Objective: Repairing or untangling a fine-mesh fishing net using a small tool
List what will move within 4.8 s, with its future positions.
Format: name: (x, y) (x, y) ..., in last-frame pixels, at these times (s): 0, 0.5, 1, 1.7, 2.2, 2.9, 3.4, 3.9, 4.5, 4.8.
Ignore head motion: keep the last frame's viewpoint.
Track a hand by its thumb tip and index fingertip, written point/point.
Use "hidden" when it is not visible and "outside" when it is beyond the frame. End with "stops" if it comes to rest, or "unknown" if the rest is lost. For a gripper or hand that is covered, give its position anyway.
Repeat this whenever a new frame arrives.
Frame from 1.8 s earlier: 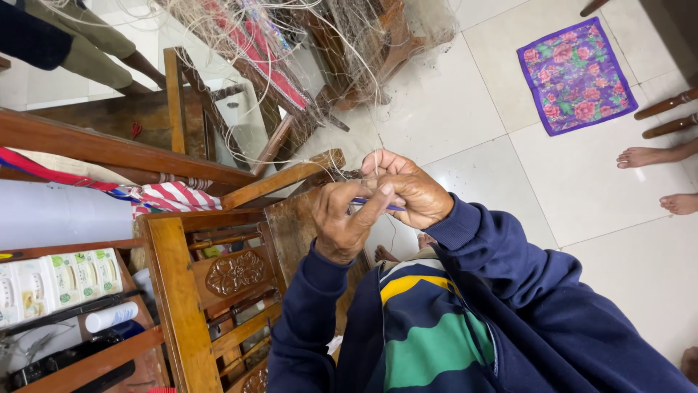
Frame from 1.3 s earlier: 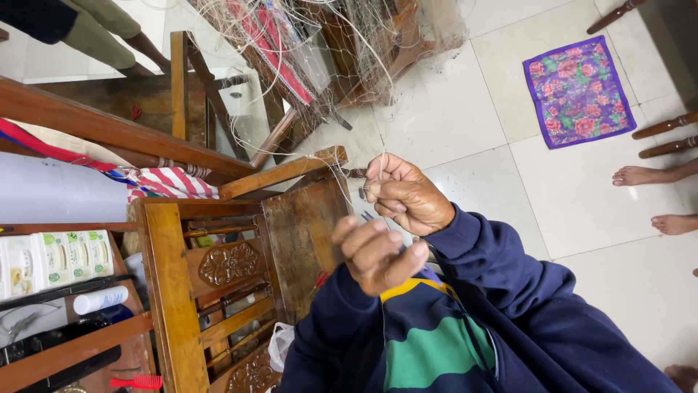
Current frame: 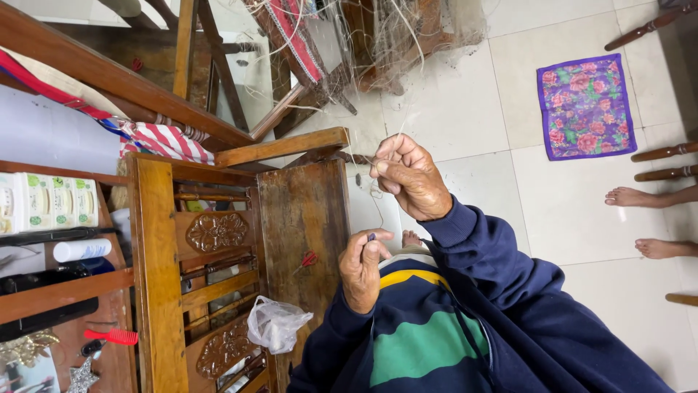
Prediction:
purple netting needle: (371, 238) (374, 233) (383, 235) (392, 235) (406, 245) (409, 264) (407, 263) (410, 259) (409, 252) (407, 244)
fine-mesh fishing net with white cord: (387, 46) (390, 48) (388, 46) (371, 53) (367, 56) (367, 76) (371, 81) (373, 77) (379, 67) (379, 63)
left hand: (371, 241)/(381, 236) (372, 236)/(379, 231) (383, 238)/(388, 233) (396, 234)/(398, 232) (406, 246)/(409, 242) (410, 263)/(412, 256) (407, 265)/(410, 259) (407, 261)/(411, 257) (407, 254)/(412, 250) (405, 246)/(410, 244)
right hand: (378, 166)/(380, 154) (376, 165)/(378, 154) (375, 161)/(377, 150) (374, 161)/(377, 151) (380, 159)/(383, 151) (387, 167)/(391, 158) (387, 174)/(390, 165) (392, 171)/(396, 162) (397, 169)/(402, 160) (402, 167)/(404, 158)

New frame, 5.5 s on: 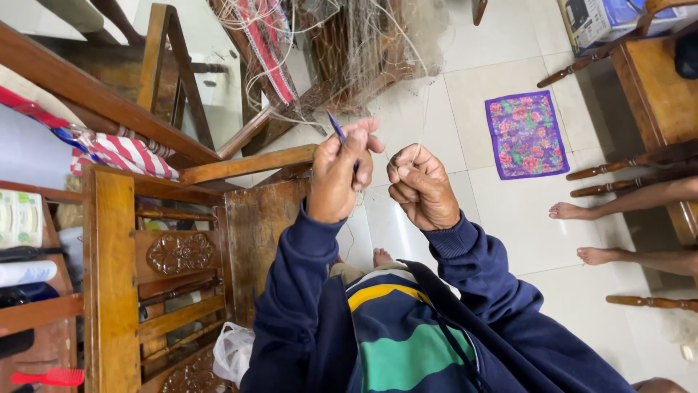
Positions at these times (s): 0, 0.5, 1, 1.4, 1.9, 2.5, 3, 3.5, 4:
purple netting needle: (342, 138) (309, 145) (260, 198) (254, 202) (251, 195) (252, 201) (260, 201) (271, 200) (272, 201)
fine-mesh fishing net with white cord: (369, 52) (361, 56) (332, 70) (319, 70) (323, 69) (325, 71) (332, 74) (338, 78) (340, 75)
left hand: (360, 135)/(377, 127) (323, 136)/(334, 137) (265, 181)/(272, 175) (253, 184)/(261, 181) (253, 176)/(262, 179) (245, 180)/(254, 179) (253, 181)/(262, 176) (279, 176)/(280, 170) (281, 176)/(283, 171)
right hand: (399, 170)/(400, 161) (389, 166)/(388, 158) (349, 162)/(346, 156) (342, 163)/(339, 156) (345, 178)/(337, 160) (326, 173)/(347, 131) (326, 189)/(353, 169) (321, 184)/(328, 170) (341, 172)/(335, 172)

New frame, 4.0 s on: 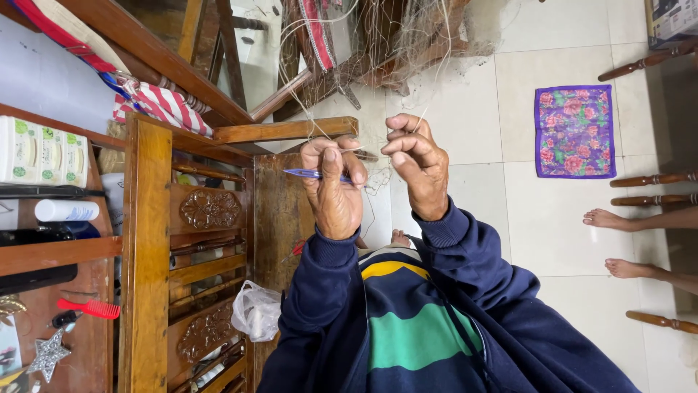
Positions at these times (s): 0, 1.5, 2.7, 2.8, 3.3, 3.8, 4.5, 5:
purple netting needle: (317, 175) (329, 165) (315, 152) (315, 151) (316, 141) (349, 133) (330, 147) (333, 147)
fine-mesh fishing net with white cord: (409, 46) (421, 26) (415, 33) (416, 32) (417, 28) (419, 17) (414, 21) (417, 14)
left hand: (330, 150)/(332, 145) (347, 143)/(348, 139) (311, 126)/(316, 124) (308, 124)/(315, 121) (300, 115)/(312, 106) (383, 124)/(388, 104) (330, 122)/(347, 127) (336, 121)/(351, 129)
right hand: (393, 154)/(385, 152) (410, 127)/(412, 135) (412, 156)/(408, 167) (405, 160)/(402, 171) (407, 166)/(402, 177) (416, 175)/(413, 188) (427, 159)/(420, 169) (428, 153)/(421, 161)

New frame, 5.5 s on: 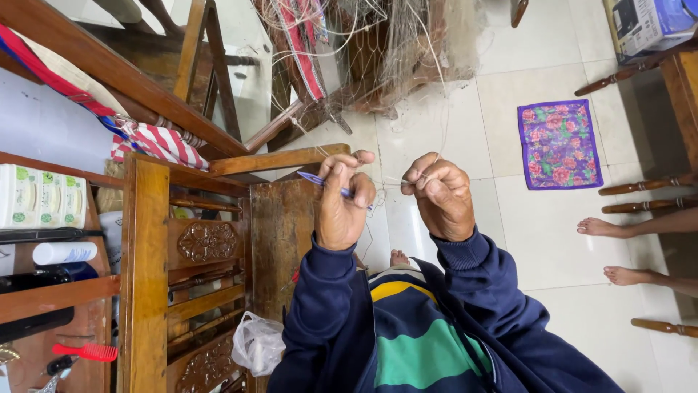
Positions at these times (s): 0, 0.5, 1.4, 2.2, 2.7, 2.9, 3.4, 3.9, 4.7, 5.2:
purple netting needle: (332, 187) (324, 193) (322, 180) (396, 159) (350, 171) (329, 174) (330, 178) (361, 201) (354, 184) (335, 184)
fine-mesh fishing net with white cord: (398, 55) (402, 69) (396, 66) (399, 60) (399, 66) (396, 65) (401, 64) (401, 65) (404, 65) (389, 70)
left hand: (336, 165)/(350, 163) (313, 168)/(324, 171) (341, 166)/(350, 139) (427, 143)/(441, 143) (352, 143)/(356, 149) (325, 146)/(329, 150) (323, 152)/(330, 137) (392, 189)/(398, 174) (382, 171)/(392, 170) (367, 166)/(373, 164)
right hand: (430, 184)/(423, 187) (453, 170)/(448, 178) (460, 184)/(455, 192) (485, 201)/(480, 207) (488, 181)/(482, 189) (485, 177)/(479, 184) (456, 194)/(454, 199) (441, 196)/(439, 199) (423, 186)/(427, 193) (424, 186)/(418, 184)

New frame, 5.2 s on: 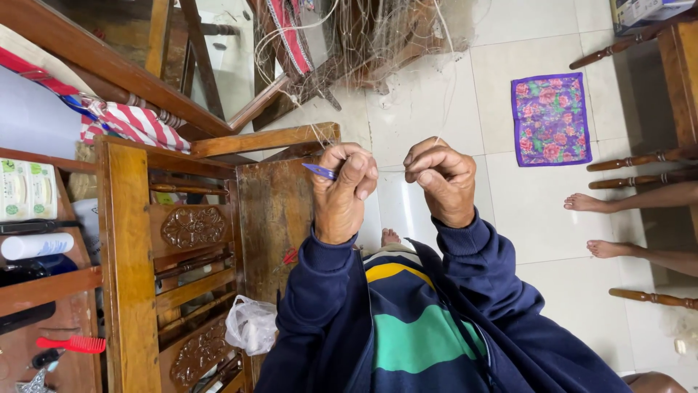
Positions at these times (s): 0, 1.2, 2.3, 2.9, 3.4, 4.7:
purple netting needle: (326, 174) (365, 163) (370, 173) (375, 181) (379, 177) (371, 211)
fine-mesh fishing net with white cord: (384, 46) (400, 49) (412, 52) (404, 54) (406, 53) (417, 41)
left hand: (360, 154)/(367, 152) (405, 164)/(405, 144) (403, 173)/(402, 176) (414, 185)/(414, 185) (416, 181)/(421, 176) (372, 198)/(410, 209)
right hand: (420, 175)/(414, 172) (444, 160)/(440, 149) (474, 155)/(470, 134) (426, 176)/(432, 165) (451, 162)/(452, 163) (483, 147)/(483, 149)

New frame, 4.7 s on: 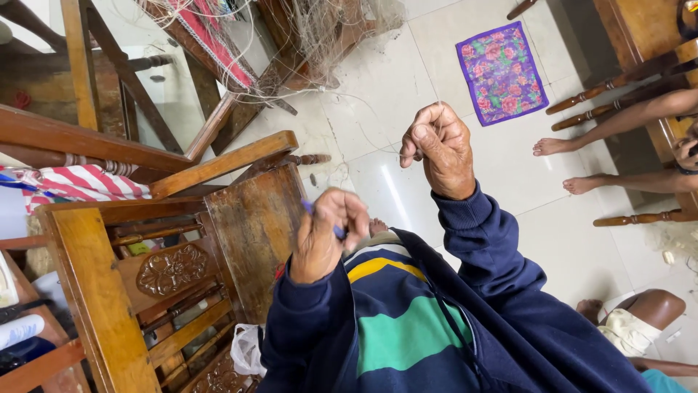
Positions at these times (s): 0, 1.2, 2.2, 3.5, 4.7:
purple netting needle: (322, 218) (246, 275) (312, 214) (381, 164) (371, 157)
fine-mesh fishing net with white cord: (322, 38) (326, 42) (333, 80) (328, 57) (337, 53)
left hand: (318, 206)/(362, 206) (239, 272)/(253, 263) (315, 220)/(318, 211) (373, 165)/(378, 158) (356, 161)/(362, 154)
right hand: (416, 127)/(418, 129) (408, 123)/(411, 127) (423, 124)/(426, 125) (412, 147)/(413, 148) (409, 149)/(408, 151)

